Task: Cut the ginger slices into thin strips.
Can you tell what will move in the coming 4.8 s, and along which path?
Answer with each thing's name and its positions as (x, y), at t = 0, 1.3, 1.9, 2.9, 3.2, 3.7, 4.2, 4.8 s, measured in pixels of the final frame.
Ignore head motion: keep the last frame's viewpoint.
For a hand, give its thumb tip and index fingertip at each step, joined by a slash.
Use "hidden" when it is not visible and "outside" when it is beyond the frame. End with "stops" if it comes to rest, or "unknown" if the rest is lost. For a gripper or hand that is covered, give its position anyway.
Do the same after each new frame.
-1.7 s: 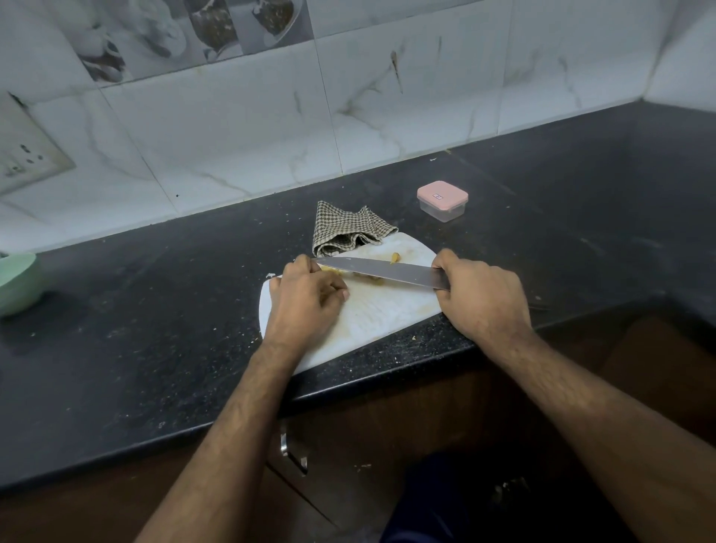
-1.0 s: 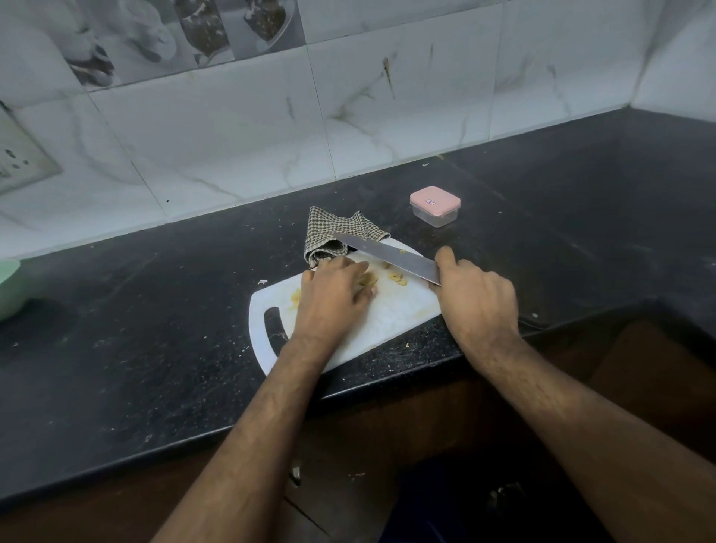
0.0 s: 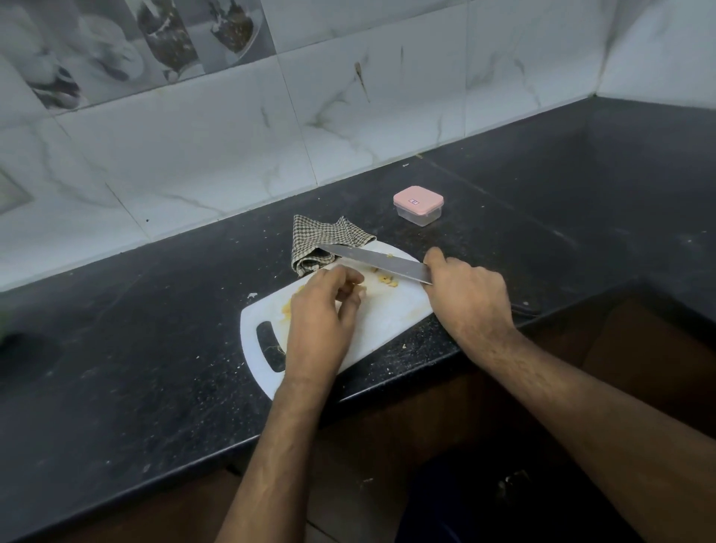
steel kitchen knife with black handle: (398, 266) (384, 285) (378, 289) (397, 338) (391, 339) (390, 330) (383, 335) (386, 337)
yellow ginger slices: (358, 290) (351, 322) stops
left hand: (359, 292)/(362, 284) (361, 322)/(349, 310) (360, 322)/(353, 312) (352, 319)/(348, 319) stops
right hand: (434, 275)/(434, 263) (415, 286)/(419, 277) (413, 300)/(419, 292) (428, 346)/(431, 346) (438, 366)/(424, 349) (453, 354)/(425, 336) (420, 352)/(409, 344) (429, 358)/(415, 346)

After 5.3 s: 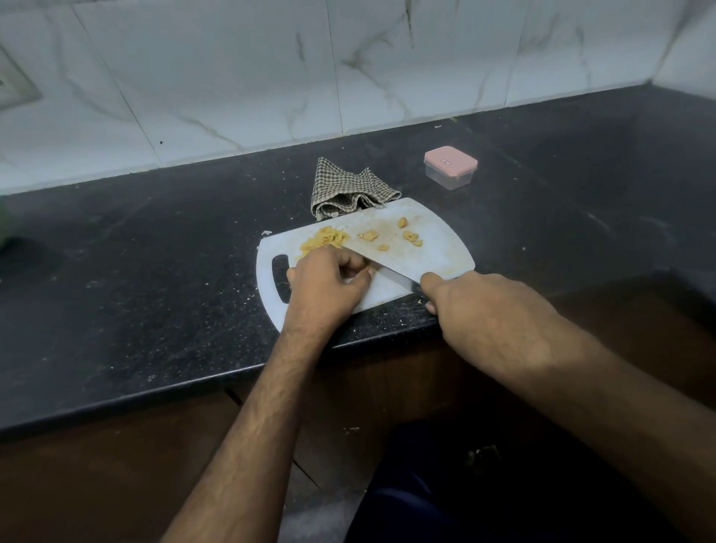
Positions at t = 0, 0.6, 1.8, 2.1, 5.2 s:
left hand: (374, 267)/(368, 272) (371, 262)/(361, 270) (366, 267)/(362, 272) (365, 269)/(362, 267) (359, 267)/(363, 275)
right hand: (451, 304)/(440, 298) (455, 304)/(445, 298) (444, 306)/(434, 299) (432, 287)/(439, 291) (430, 308)/(426, 292)

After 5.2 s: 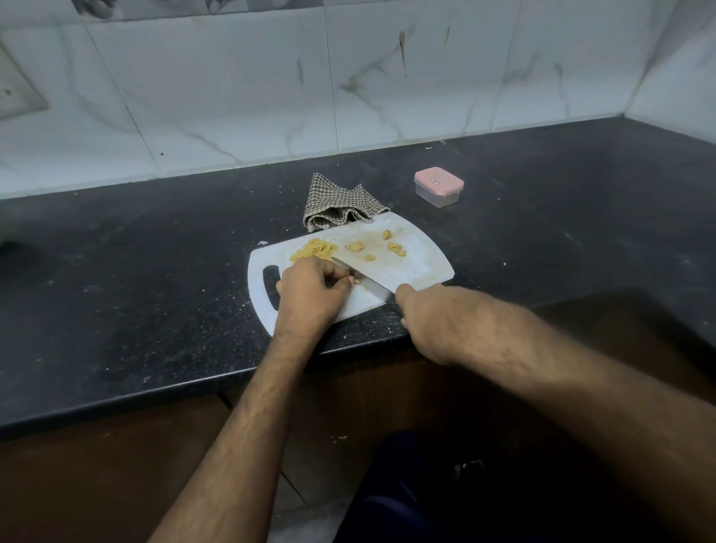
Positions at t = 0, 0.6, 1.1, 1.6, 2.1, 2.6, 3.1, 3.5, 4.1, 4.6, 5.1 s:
steel kitchen knife with black handle: (385, 293) (391, 296) (390, 292) (383, 293) (399, 274) (387, 252) (393, 249) stops
left hand: (351, 279)/(355, 286) (353, 278)/(355, 280) (350, 277)/(355, 283) (348, 278)/(350, 284) (350, 280)/(348, 280) (354, 275)/(353, 270) (347, 278)/(352, 276) (342, 276)/(354, 275) (348, 266)/(356, 256) (369, 277)/(365, 274) (339, 264)/(349, 260)
right hand: (416, 317)/(413, 303) (408, 313)/(414, 312) (418, 311)/(409, 294) (405, 312)/(405, 307) (410, 278)/(431, 274) (414, 263)/(418, 246) (417, 261)/(424, 249) stops

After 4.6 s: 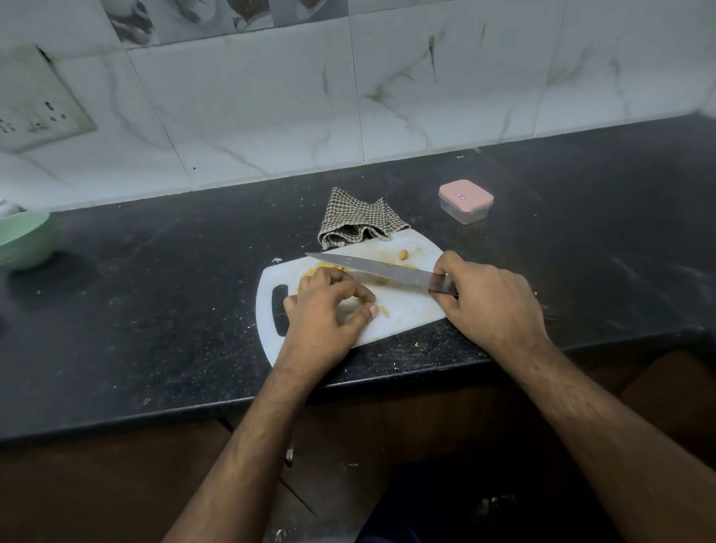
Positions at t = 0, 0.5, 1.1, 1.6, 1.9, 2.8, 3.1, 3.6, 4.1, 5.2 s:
steel kitchen knife with black handle: (408, 277) (407, 277) (408, 277) (408, 277) (408, 278) (413, 269) (408, 265) (411, 280) (403, 305) (409, 312)
left hand: (378, 304)/(373, 300) (346, 288)/(357, 284) (356, 296)/(364, 295) (370, 301)/(362, 301) (357, 293)/(360, 288) (357, 278)/(364, 280) (360, 282)/(368, 278) (363, 290)/(367, 277) (366, 284)/(366, 289) (366, 287)/(365, 299)
right hand: (434, 286)/(440, 277) (434, 287)/(441, 277) (433, 286)/(439, 277) (433, 286)/(440, 275) (432, 287)/(439, 276) (431, 279)/(442, 273) (430, 280)/(440, 274) (427, 286)/(440, 306) (423, 309)/(436, 322) (429, 314)/(438, 326)

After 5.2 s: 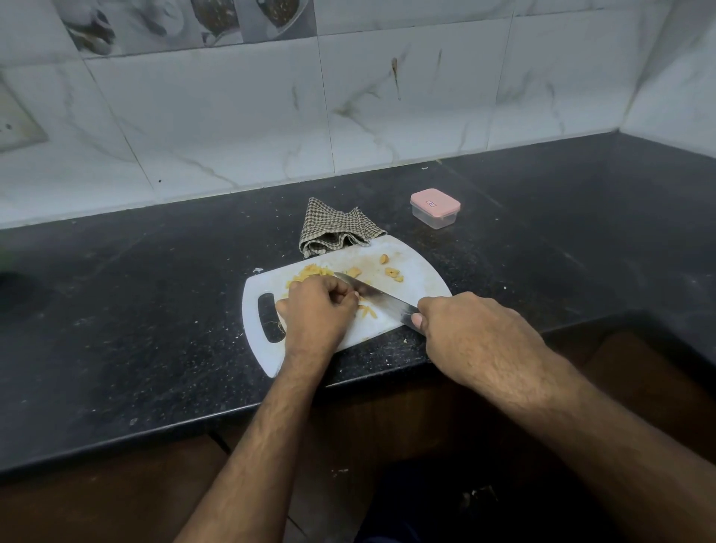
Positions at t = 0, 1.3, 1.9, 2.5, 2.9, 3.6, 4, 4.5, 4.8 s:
steel kitchen knife with black handle: (398, 309) (399, 308) (402, 312) (407, 305) (405, 314) (396, 269) (392, 266) (392, 272) (396, 271)
left hand: (352, 291)/(352, 302) (345, 290)/(347, 302) (351, 289)/(351, 301) (349, 291)/(352, 303) (346, 293)/(353, 302) (351, 291)/(353, 297) (358, 291)/(356, 295) (357, 301)/(354, 295) (363, 305)/(369, 295)
right hand: (417, 309)/(425, 321) (418, 315)/(423, 321) (419, 316)/(431, 328) (431, 309)/(433, 314) (430, 323)/(431, 328) (406, 276)/(421, 275) stops

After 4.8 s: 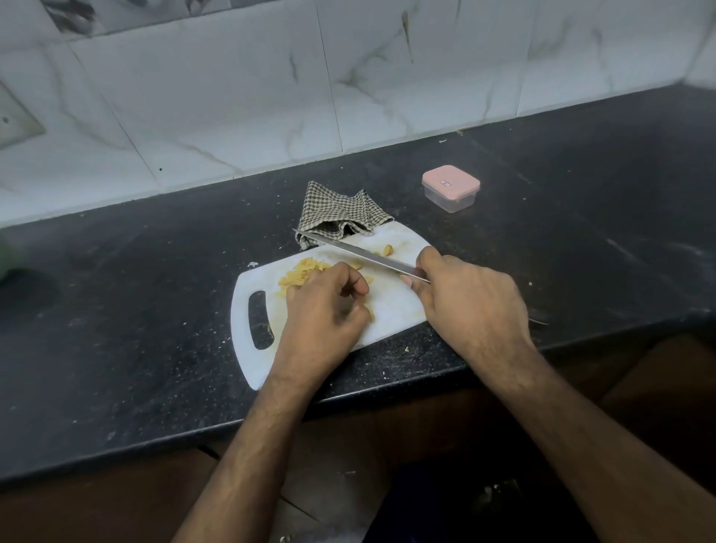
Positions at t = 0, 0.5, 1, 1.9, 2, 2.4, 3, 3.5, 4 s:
yellow ginger slices: (368, 307) (363, 307) (362, 307) (364, 313) (366, 312) (351, 311) (314, 292) hidden hidden
left hand: (360, 306)/(365, 295) (345, 278)/(359, 277) (353, 302)/(363, 288) (357, 310)/(372, 284) (356, 311)/(368, 281) (338, 315)/(354, 292) (311, 282)/(313, 255) (349, 311)/(357, 297) (338, 298)/(342, 297)

